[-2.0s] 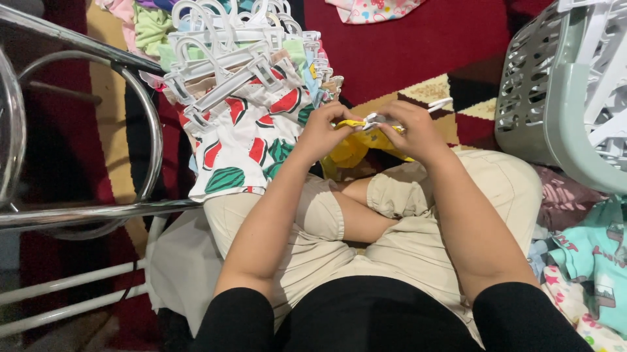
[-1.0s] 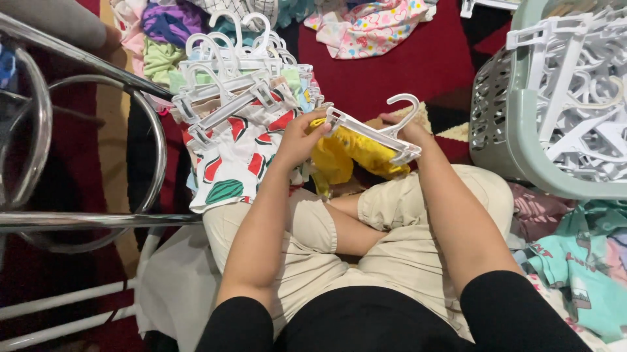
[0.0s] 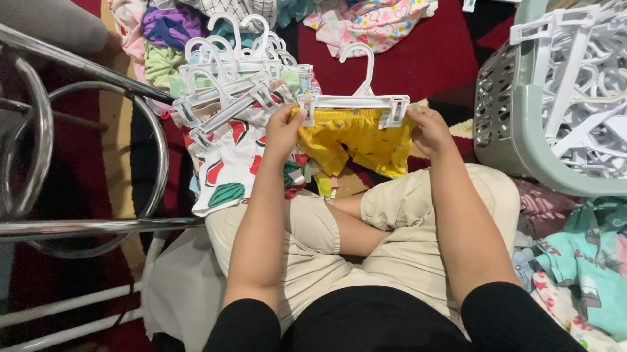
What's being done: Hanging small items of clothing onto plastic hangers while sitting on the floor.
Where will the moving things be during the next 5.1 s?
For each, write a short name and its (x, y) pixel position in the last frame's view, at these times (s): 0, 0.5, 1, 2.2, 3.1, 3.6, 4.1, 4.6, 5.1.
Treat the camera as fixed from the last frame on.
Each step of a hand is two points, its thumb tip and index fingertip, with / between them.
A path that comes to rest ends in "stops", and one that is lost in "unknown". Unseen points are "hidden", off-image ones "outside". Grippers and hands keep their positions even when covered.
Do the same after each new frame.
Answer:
yellow star-print shorts: (355, 138) (357, 136) (371, 133) (367, 141) (369, 141) (371, 146) (366, 147) stops
white plastic clip hanger: (355, 101) (354, 98) (367, 102) (367, 127) (365, 130) (366, 133) (366, 130) stops
left hand: (304, 112)/(300, 105) (305, 111)/(301, 105) (309, 117)/(297, 107) (353, 130)/(347, 125) (355, 135)/(351, 134) stops
right hand: (407, 107)/(404, 113) (407, 107)/(405, 113) (414, 112)/(420, 106) (396, 129)/(390, 123) (383, 132)/(386, 130) (380, 133)/(388, 132) (388, 129)/(383, 125) (382, 127)/(378, 123) (377, 127)/(375, 126)

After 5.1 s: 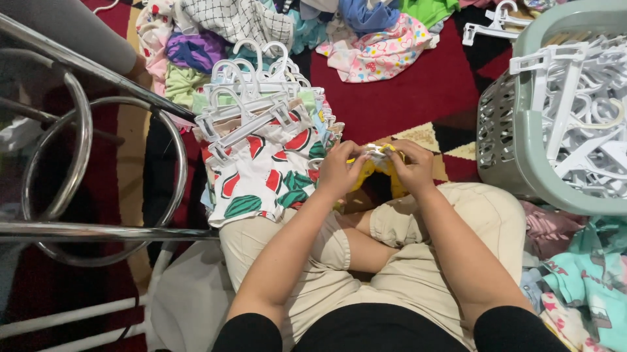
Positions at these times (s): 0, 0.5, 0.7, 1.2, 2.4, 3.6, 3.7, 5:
yellow star-print shorts: (376, 168) (376, 170) (378, 171) (384, 175) (388, 150) (394, 144) (395, 145) (272, 163)
white plastic clip hanger: (374, 153) (377, 153) (379, 154) (387, 157) (393, 118) (407, 119) (412, 121) (265, 107)
left hand: (369, 158)/(362, 156) (366, 155)/(364, 147) (370, 155)/(366, 149) (376, 160)/(373, 152) (343, 142)/(335, 133) (353, 141)/(339, 125) (344, 143)/(329, 127) (305, 159)/(288, 131)
right hand: (389, 150)/(387, 149) (390, 157)/(390, 149) (393, 150)/(391, 151) (386, 169)/(388, 158) (432, 128)/(433, 125) (432, 134)/(449, 113) (436, 139)/(455, 114) (387, 187)/(384, 175)

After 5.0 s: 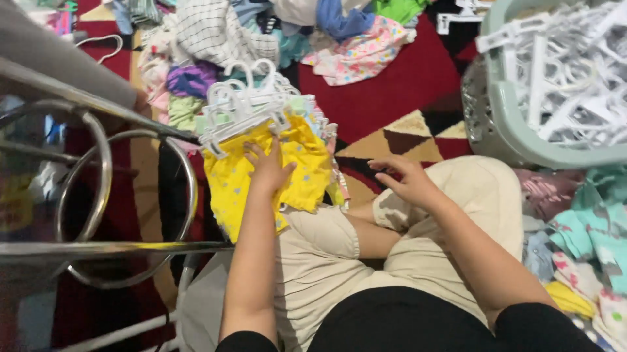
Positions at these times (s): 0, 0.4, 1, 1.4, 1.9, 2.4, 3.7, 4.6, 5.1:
yellow star-print shorts: (265, 174) (260, 164) (253, 165) (242, 178) stops
white plastic clip hanger: (245, 121) (214, 138) stops
turquoise printed garment: (594, 227) (594, 227) (583, 232) (558, 219) (560, 253) (529, 253) (544, 247) stops
lavender boxer briefs with gray waistband: hidden outside outside outside outside outside (548, 186) (382, 136) (348, 150)
left hand: (296, 164)/(275, 141) (295, 157)/(273, 137) (290, 172)/(270, 149) (549, 245)/(592, 221) (552, 244)/(564, 233) (525, 230)/(542, 222) (457, 164)/(455, 123) (371, 182)/(361, 147) (356, 175)/(353, 146)
right hand: (377, 176)/(371, 165) (562, 204)/(563, 199) (539, 249)/(541, 240) (529, 242)/(535, 233) (618, 267)/(617, 256) outside (614, 155)/(586, 151) (416, 118)/(382, 121) (375, 135)/(352, 139)

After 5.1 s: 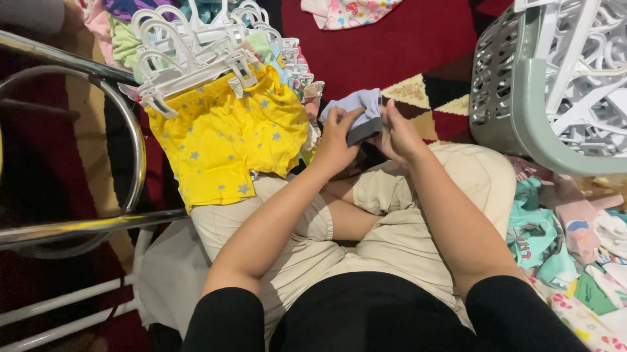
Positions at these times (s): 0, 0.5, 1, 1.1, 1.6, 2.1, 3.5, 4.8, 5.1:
lavender boxer briefs with gray waistband: (357, 113) (361, 131) (396, 112) (388, 110) (380, 107) (372, 119) (366, 118) stops
white plastic clip hanger: hidden hidden hidden hidden hidden hidden outside (467, 84) (343, 57)
left hand: (360, 144)/(363, 110) (355, 136)/(359, 126) (327, 124)/(331, 111) (323, 118)/(324, 103) (314, 103)/(319, 101) (319, 98)/(304, 70) (360, 146)/(359, 140) (422, 97)/(431, 87) (287, 62)/(305, 56)
right hand: (392, 100)/(362, 101) (376, 127)/(366, 112) (445, 88)/(441, 95) (449, 84)/(445, 97) (442, 87)/(438, 98) (421, 93)/(431, 76) outside (620, 101)/outside (504, 48)/(497, 40)

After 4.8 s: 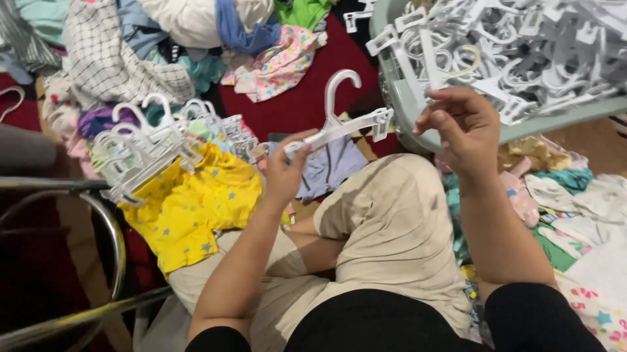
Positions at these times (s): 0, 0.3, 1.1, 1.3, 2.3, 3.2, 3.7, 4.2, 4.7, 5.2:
lavender boxer briefs with gray waistband: (323, 164) (323, 164) (323, 164) (323, 164) (323, 164) (323, 164) (308, 170) (311, 168) (312, 180) (314, 180)
white plastic clip hanger: (338, 129) (250, 136) (257, 139) (278, 139) (286, 151) (289, 156) (323, 165) (346, 173) (351, 162) (329, 138)
left hand: (309, 149)/(314, 140) (205, 154)/(221, 144) (246, 157)/(246, 146) (279, 172)/(277, 154) (258, 161)/(262, 159) (267, 165)/(264, 160) (276, 185)/(267, 182) (266, 195)/(266, 192) (272, 194)/(267, 189) (267, 176)/(259, 172)
right hand: (435, 111)/(434, 94) (354, 96)/(348, 93) (289, 134)/(287, 143) (277, 139)/(276, 147) (297, 152)/(300, 134) (268, 163)/(271, 157) (295, 171)/(301, 167) (315, 199)/(324, 192) (315, 170)/(320, 163) (304, 141)/(303, 131)

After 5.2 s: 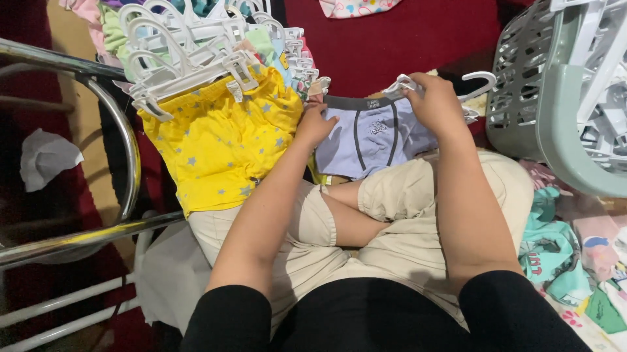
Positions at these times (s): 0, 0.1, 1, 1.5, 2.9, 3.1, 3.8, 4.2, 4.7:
lavender boxer briefs with gray waistband: (374, 134) (372, 134) (369, 137) (367, 139) (367, 143) (369, 144) (383, 142) stops
white plastic clip hanger: (441, 101) (438, 101) (425, 118) (405, 119) (405, 102) (405, 103) (414, 112) stops
left hand: (335, 117)/(324, 107) (335, 116)/(329, 110) (337, 113)/(338, 109) (344, 110)/(340, 105) (344, 117)/(346, 108) (345, 117)/(350, 109) (351, 125)/(359, 119) (358, 127)/(364, 120) (359, 126)/(370, 123)
right hand: (408, 92)/(409, 78) (404, 92)/(406, 79) (400, 98)/(402, 85) (386, 100)/(389, 89) (387, 109)/(385, 105) (389, 108)/(387, 105) (403, 115)/(398, 112) (406, 116)/(401, 114) (399, 118)/(399, 117)

